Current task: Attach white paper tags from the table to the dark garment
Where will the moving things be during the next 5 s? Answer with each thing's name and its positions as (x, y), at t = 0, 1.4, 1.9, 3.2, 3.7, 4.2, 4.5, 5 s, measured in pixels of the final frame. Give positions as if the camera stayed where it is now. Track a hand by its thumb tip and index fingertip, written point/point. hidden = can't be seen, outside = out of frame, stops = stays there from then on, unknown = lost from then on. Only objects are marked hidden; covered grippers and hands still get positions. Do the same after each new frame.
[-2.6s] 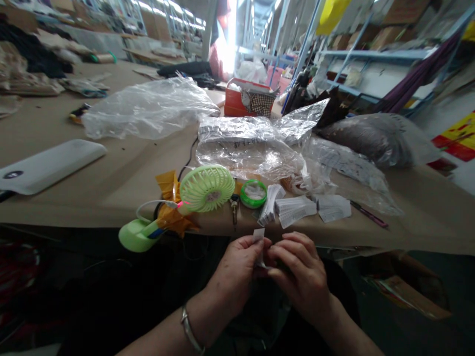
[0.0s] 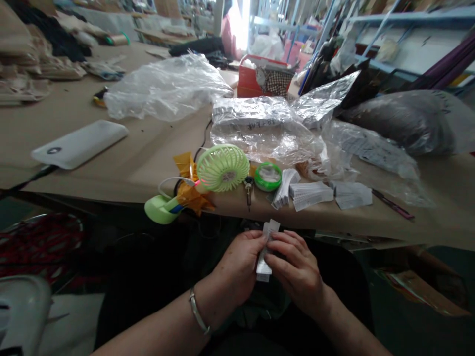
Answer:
white paper tag: (263, 253) (271, 269) (264, 262) (249, 226) (248, 221) (248, 218) (247, 218) hidden
left hand: (282, 239)/(284, 240) (286, 252)/(288, 268) (276, 246)/(283, 255) (253, 226)/(257, 228) (247, 217)/(253, 222) (246, 215)/(253, 220) (246, 215)/(253, 221) (250, 232)/(253, 230)
right hand: (271, 261)/(262, 261) (282, 257)/(271, 246) (275, 249)/(269, 228) (253, 221)/(255, 227) (252, 216)/(252, 221) (253, 213)/(252, 218) (251, 217)/(249, 218) (291, 209)/(292, 195)

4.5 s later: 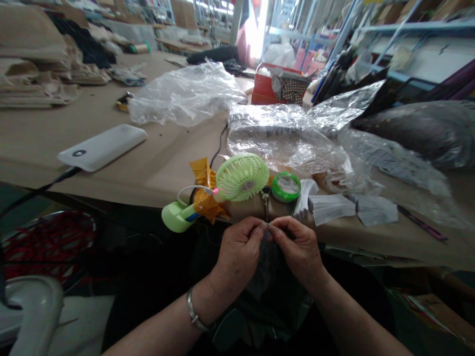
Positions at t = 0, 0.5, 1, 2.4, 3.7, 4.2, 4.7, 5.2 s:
white paper tag: hidden hidden (306, 206) (294, 263) (292, 274) (294, 276) (288, 272) (289, 276)
white paper tag: hidden hidden hidden hidden (374, 217) (315, 260) (289, 278) hidden
left hand: (265, 228)/(273, 235) (267, 245)/(270, 243) (274, 252)/(279, 255) (309, 248)/(312, 251) (306, 254)/(308, 259) (307, 254)/(314, 261) (304, 254)/(304, 257) (304, 253)/(312, 262)
right hand: (271, 230)/(268, 230) (312, 223)/(314, 208) (312, 217)/(308, 219) (332, 246)/(326, 246) (370, 237)/(366, 225) (327, 276)/(322, 276) (295, 292)/(288, 295) (312, 278)/(312, 260)

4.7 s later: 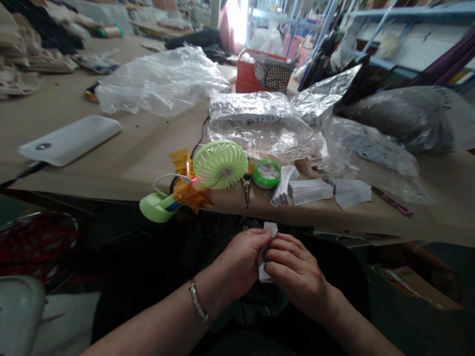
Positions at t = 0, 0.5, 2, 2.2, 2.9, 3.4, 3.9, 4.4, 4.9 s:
white paper tag: (266, 252) (267, 256) (254, 262) (251, 258) (245, 227) (246, 220) (246, 218) hidden hidden
left hand: (280, 235)/(281, 238) (280, 234)/(288, 241) (271, 241)/(273, 256) (268, 239)/(270, 253) (246, 217)/(252, 224) (244, 214)/(251, 222) (243, 212)/(250, 221) (243, 229)/(246, 223) (255, 243)/(260, 245)
right hand: (272, 269)/(265, 272) (288, 255)/(286, 239) (265, 237)/(267, 240) (261, 233)/(263, 238) (249, 216)/(252, 222) (249, 212)/(251, 219) (248, 212)/(251, 217) (294, 212)/(291, 207) (291, 200)/(287, 202)

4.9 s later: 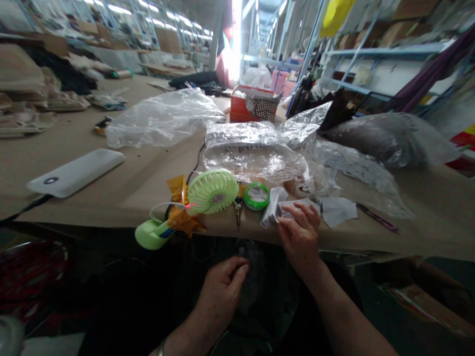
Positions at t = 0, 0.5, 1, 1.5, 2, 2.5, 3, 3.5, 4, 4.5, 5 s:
white paper tag: (275, 213) (276, 234) (262, 266) (267, 270) (268, 276) (270, 276) (267, 280) (267, 276) (258, 271) (263, 288) (271, 309)
white paper tag: hidden hidden hidden (297, 231) (270, 277) hidden hidden hidden hidden hidden hidden
white paper tag: hidden hidden hidden hidden hidden hidden (336, 217) (317, 238) (261, 266) hidden hidden
left hand: (247, 267)/(253, 269) (275, 242)/(280, 249) (273, 248)/(275, 250) (276, 250)/(281, 254) (287, 259)/(289, 259) (281, 256)/(284, 261) (280, 258)/(281, 265) (276, 259)/(281, 263) (264, 259)/(269, 260) (273, 266)/(281, 275) (286, 286)/(290, 307)
right hand: (280, 222)/(277, 223) (279, 249)/(277, 252) (292, 233)/(290, 220) (300, 240)/(293, 240) (276, 287)/(268, 294) (329, 238)/(335, 220) (332, 232)/(329, 221) (323, 254)/(319, 254) (262, 296)/(254, 298) (282, 275)/(281, 258) (287, 299)/(268, 283)

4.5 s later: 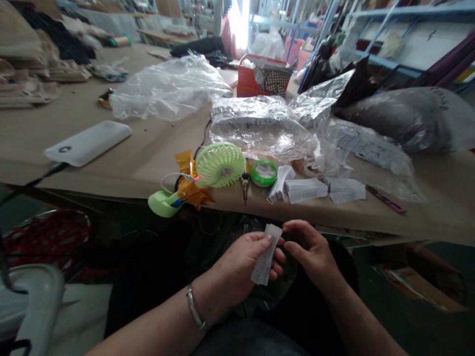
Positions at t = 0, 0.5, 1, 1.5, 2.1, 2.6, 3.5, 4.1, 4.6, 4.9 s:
white paper tag: (266, 254) (273, 270) (263, 262) (251, 254) (245, 218) (244, 215) (244, 212) hidden hidden hidden
left hand: (277, 236)/(284, 244) (288, 253)/(291, 270) (278, 242)/(281, 253) (265, 234)/(266, 248) (245, 216)/(251, 219) (241, 211)/(248, 217) (241, 206)/(247, 215) (241, 226)/(247, 220) (246, 232)/(250, 234) (252, 236)/(256, 237)
right hand: (285, 244)/(284, 230) (289, 263)/(272, 250) (275, 249)/(268, 228) (260, 228)/(262, 232) (247, 212)/(249, 217) (248, 209)/(248, 215) (249, 206)/(248, 210) (270, 181)/(266, 171) (288, 178)/(288, 180) (285, 203)/(285, 189)

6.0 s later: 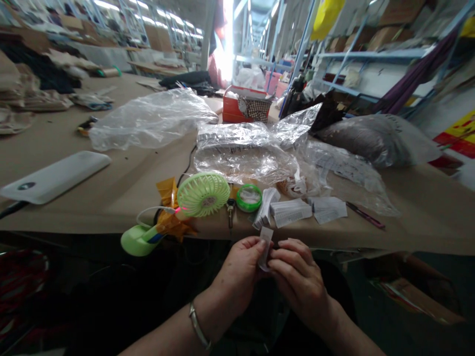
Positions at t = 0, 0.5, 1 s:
white paper tag: (265, 248) (262, 264) (267, 268)
white paper tag: hidden (284, 224) (275, 257)
left hand: (272, 240)/(273, 246) (270, 248)/(273, 252) (280, 248)/(282, 250)
right hand: (279, 268)/(270, 264) (291, 232)/(287, 229) (283, 271)/(278, 272)

